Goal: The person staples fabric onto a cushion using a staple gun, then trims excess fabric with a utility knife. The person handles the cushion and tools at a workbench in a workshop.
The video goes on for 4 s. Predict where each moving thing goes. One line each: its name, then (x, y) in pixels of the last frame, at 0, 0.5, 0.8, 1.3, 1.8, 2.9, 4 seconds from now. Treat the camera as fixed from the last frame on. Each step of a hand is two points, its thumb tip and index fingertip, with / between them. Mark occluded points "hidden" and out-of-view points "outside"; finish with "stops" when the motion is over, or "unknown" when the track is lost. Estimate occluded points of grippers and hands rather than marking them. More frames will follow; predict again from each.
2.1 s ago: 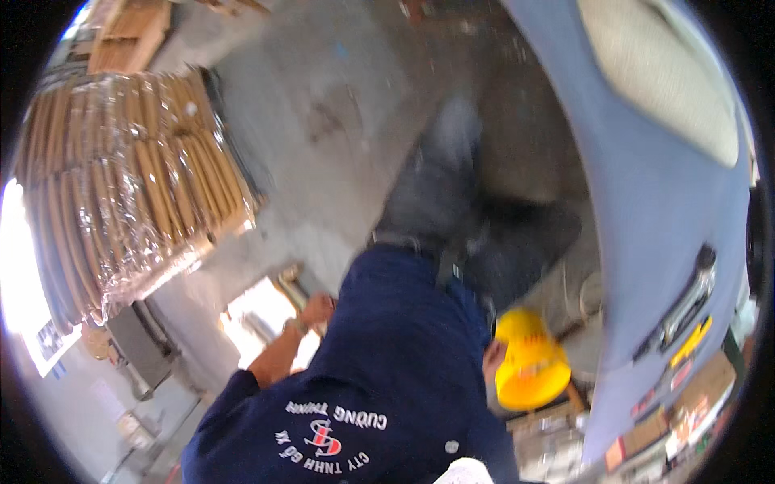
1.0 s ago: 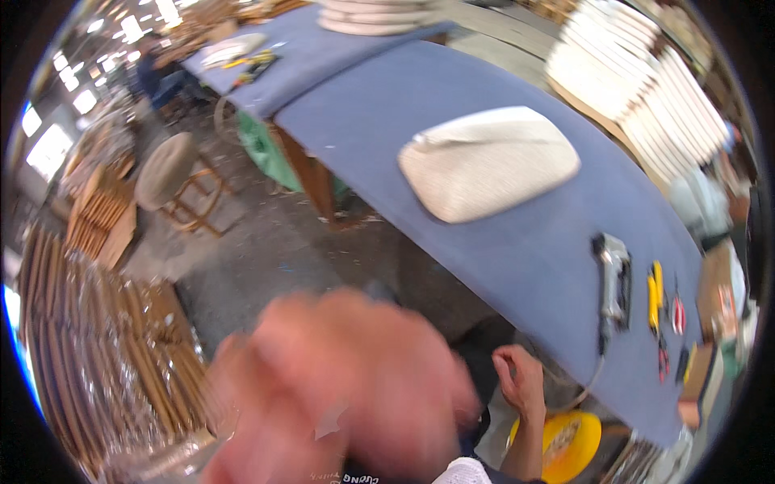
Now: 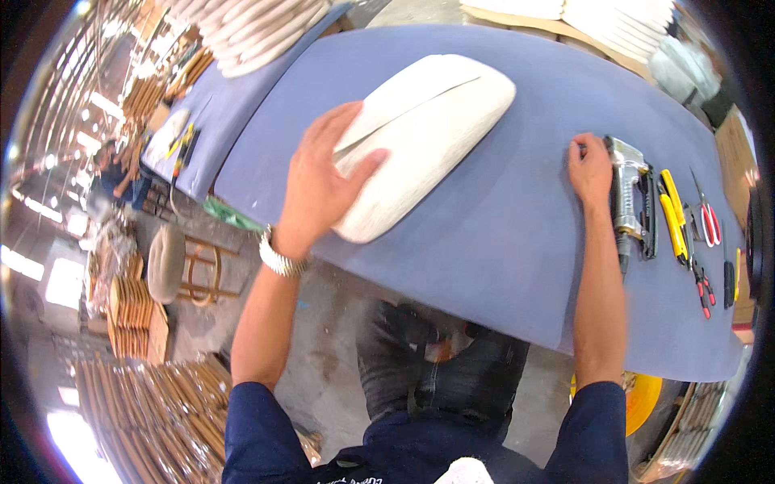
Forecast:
beige fabric-covered cushion: (418, 143) (401, 143) (521, 122) (452, 27) (411, 231) (433, 237) (428, 252)
left hand: (385, 160)/(362, 115) (385, 107)/(368, 103) (489, 181)/(486, 118) (476, 264)/(414, 194) (359, 320)/(365, 305) (322, 270)/(322, 234) (255, 297)/(252, 267)
right hand: (576, 143)/(578, 142) (549, 134)/(547, 135) (568, 133)/(547, 119) outside outside/(432, 412) outside (604, 196)/(576, 202)

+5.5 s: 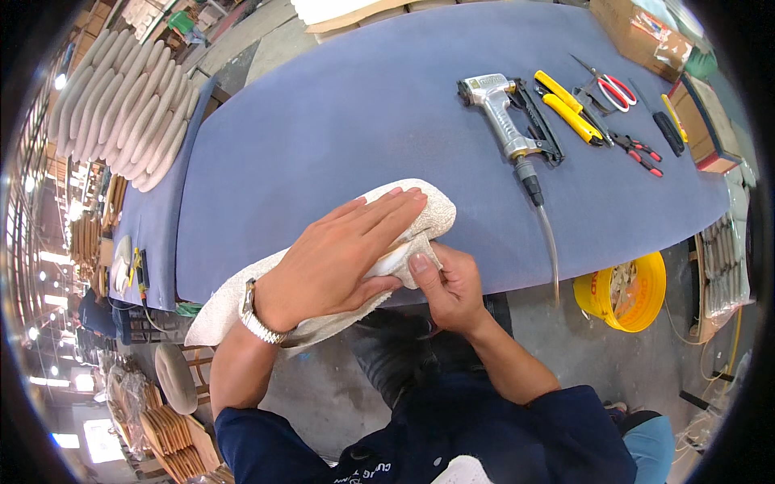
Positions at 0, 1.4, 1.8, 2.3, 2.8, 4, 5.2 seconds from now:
beige fabric-covered cushion: (339, 260) (355, 286) (390, 263) (353, 247) (352, 216) (338, 272) (319, 230)
left hand: (392, 289)/(423, 199) (444, 323)/(440, 283) (276, 362)/(276, 349) (207, 367)/(241, 319) (215, 338)/(255, 305) (191, 327)/(221, 315) (225, 355)/(247, 347)
right hand: (413, 259)/(404, 266) (435, 196)/(439, 167) (430, 167)/(430, 156) (470, 123)/(442, 131) (503, 121)/(477, 120) (455, 227)/(427, 193) (423, 105)/(436, 77)

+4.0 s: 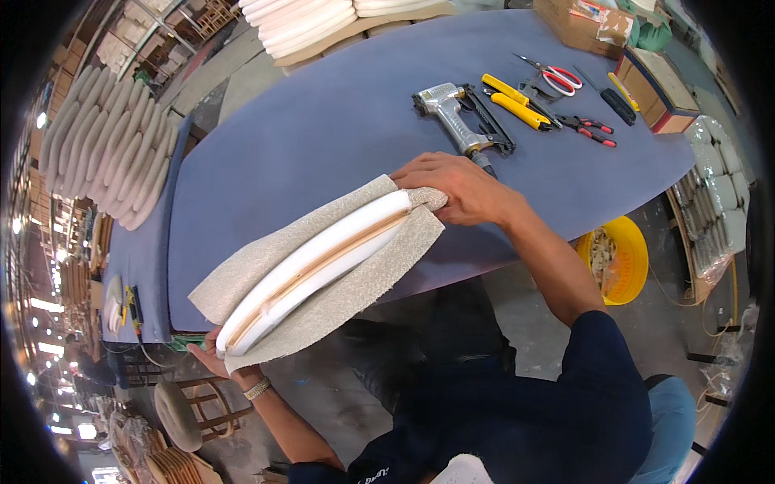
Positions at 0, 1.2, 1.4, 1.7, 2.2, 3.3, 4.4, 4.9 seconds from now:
beige fabric-covered cushion: (321, 269) (327, 268) (333, 268) (293, 225) (302, 210) (280, 212) (303, 232) (286, 237)
left hand: (188, 350)/(217, 335) (224, 366)/(244, 361) (222, 364)/(242, 361) (233, 358)/(224, 344) (264, 157)/(263, 131) (313, 147)/(310, 99) (365, 150)/(362, 103) (347, 159)/(347, 108)
right hand: (421, 219)/(391, 191) (379, 117)/(389, 93) (370, 93)/(379, 85) (321, 109)/(364, 129) (349, 139)/(365, 152) (398, 313)/(408, 311) (390, 341)/(387, 331) (386, 327)/(391, 323)

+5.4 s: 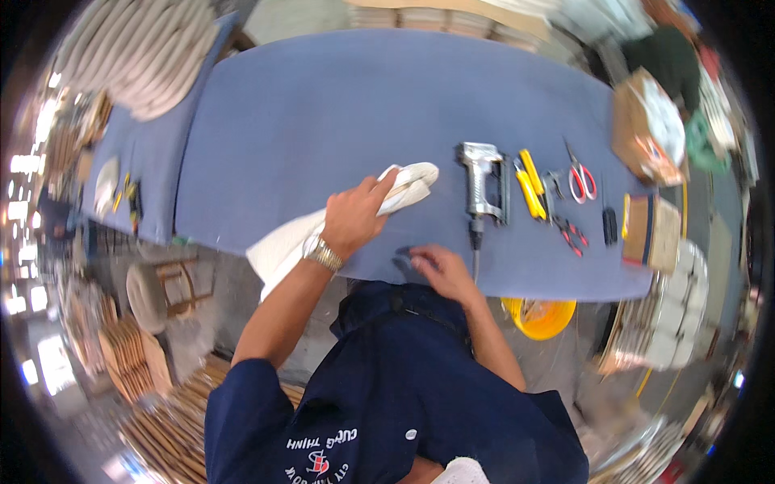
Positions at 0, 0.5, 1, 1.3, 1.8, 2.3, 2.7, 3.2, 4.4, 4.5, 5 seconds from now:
beige fabric-covered cushion: (325, 230) (404, 240) (404, 218) (401, 220) (398, 221) (404, 215) (409, 209) (413, 210) (414, 212) (410, 217) (392, 242)
silver pneumatic staple gun: (483, 179) (483, 179) (483, 173) (489, 170) (491, 234) (489, 248) (481, 243) (485, 241) (485, 248) (488, 245) (515, 241)
left hand: (388, 206)/(396, 166) (443, 233)/(460, 175) (432, 226)/(456, 190) (433, 228)/(457, 194) (436, 231)/(454, 198) (436, 230)/(456, 194) (435, 231)/(456, 193) (440, 232)/(467, 180) (438, 231)/(465, 193) (441, 231)/(464, 192) (458, 247)/(452, 195)
right hand: (417, 260)/(418, 254) (458, 213)/(462, 217) (469, 190)/(491, 173) (483, 191)/(504, 172) (474, 251)/(490, 212) (471, 259)/(487, 225) (466, 252)/(481, 219) (470, 256)/(482, 216) (471, 255)/(485, 217) (472, 253)/(485, 217) (507, 255)/(523, 230)

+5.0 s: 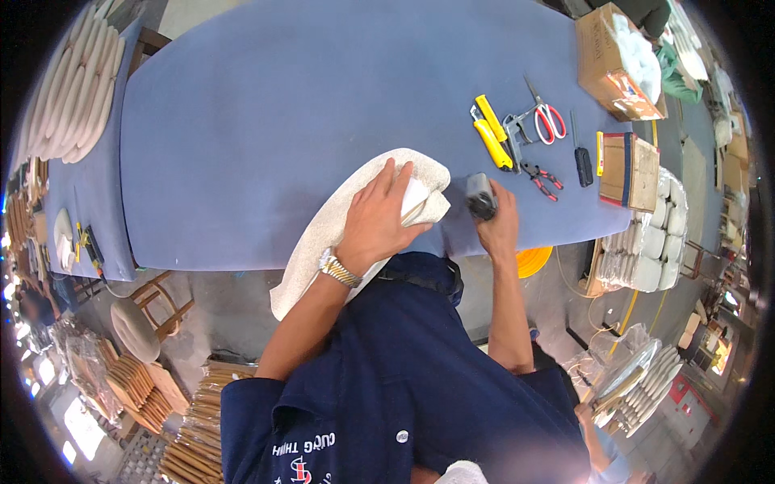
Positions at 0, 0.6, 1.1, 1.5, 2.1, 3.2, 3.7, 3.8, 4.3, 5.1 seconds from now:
beige fabric-covered cushion: (346, 230) (361, 249) (298, 203) (322, 197) (304, 213) (279, 178) (280, 190) (287, 186) (264, 207) (266, 236)
silver pneumatic staple gun: (482, 198) (465, 212) stops
left hand: (419, 221)/(403, 164) (281, 302)/(293, 292) (228, 272)/(253, 253) (221, 265)/(234, 243) (200, 273)/(229, 250) (254, 258)/(268, 251) (231, 255)/(238, 246) (227, 244)/(232, 237) (232, 241)/(213, 230) (268, 261)/(246, 258)
right hand: (475, 212)/(489, 183) (441, 152)/(421, 156) (385, 92)/(387, 102) (445, 97)/(433, 104) (411, 159)/(414, 152) (387, 213)/(388, 204) (377, 179)/(375, 171) (369, 182)/(366, 171) (298, 255)/(274, 258) (261, 248)/(256, 243)

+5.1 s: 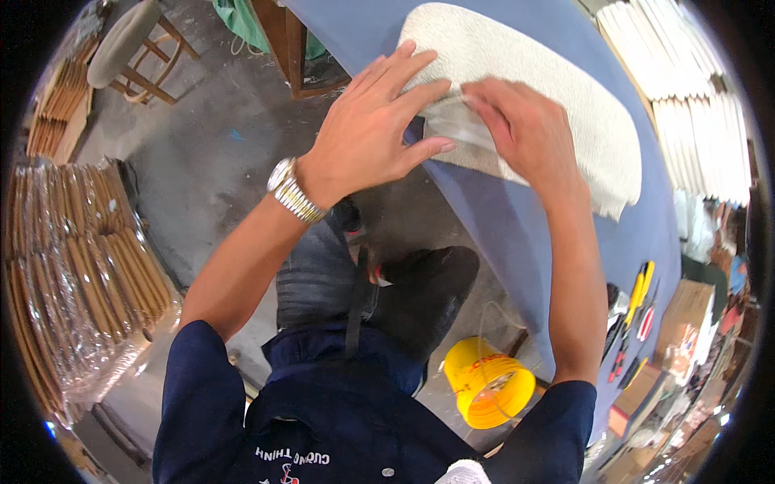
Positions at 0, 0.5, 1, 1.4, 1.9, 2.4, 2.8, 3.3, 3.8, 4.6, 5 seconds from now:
beige fabric-covered cushion: (527, 109) (541, 143) (489, 145) (508, 148) (548, 135) (599, 112) (596, 105) (624, 148) (588, 129) (589, 121) (593, 119)
yellow utility knife: (634, 299) (634, 299) (634, 299) (634, 299) (634, 299) (634, 299) (634, 299) (634, 299) (634, 299) (684, 238) (582, 208)
left hand: (441, 127)/(442, 81) (414, 77)/(419, 46) (410, 61)/(399, 43) (406, 45)/(405, 29) (402, 88)/(462, 48) (440, 79)/(443, 28) (432, 92)/(438, 37) (470, 75)/(477, 39) (515, 75)/(488, 44) (550, 75)/(507, 68) (535, 78)/(508, 81)
right hand: (473, 105)/(477, 95) (441, 69)/(437, 58) (431, 67)/(424, 50) (455, 74)/(458, 58) (531, 133)/(533, 111) (524, 74)/(528, 50) (540, 82)/(543, 80) (552, 109)/(554, 94) (647, 177)/(656, 157) (676, 264)/(678, 247) (589, 239)/(608, 195)

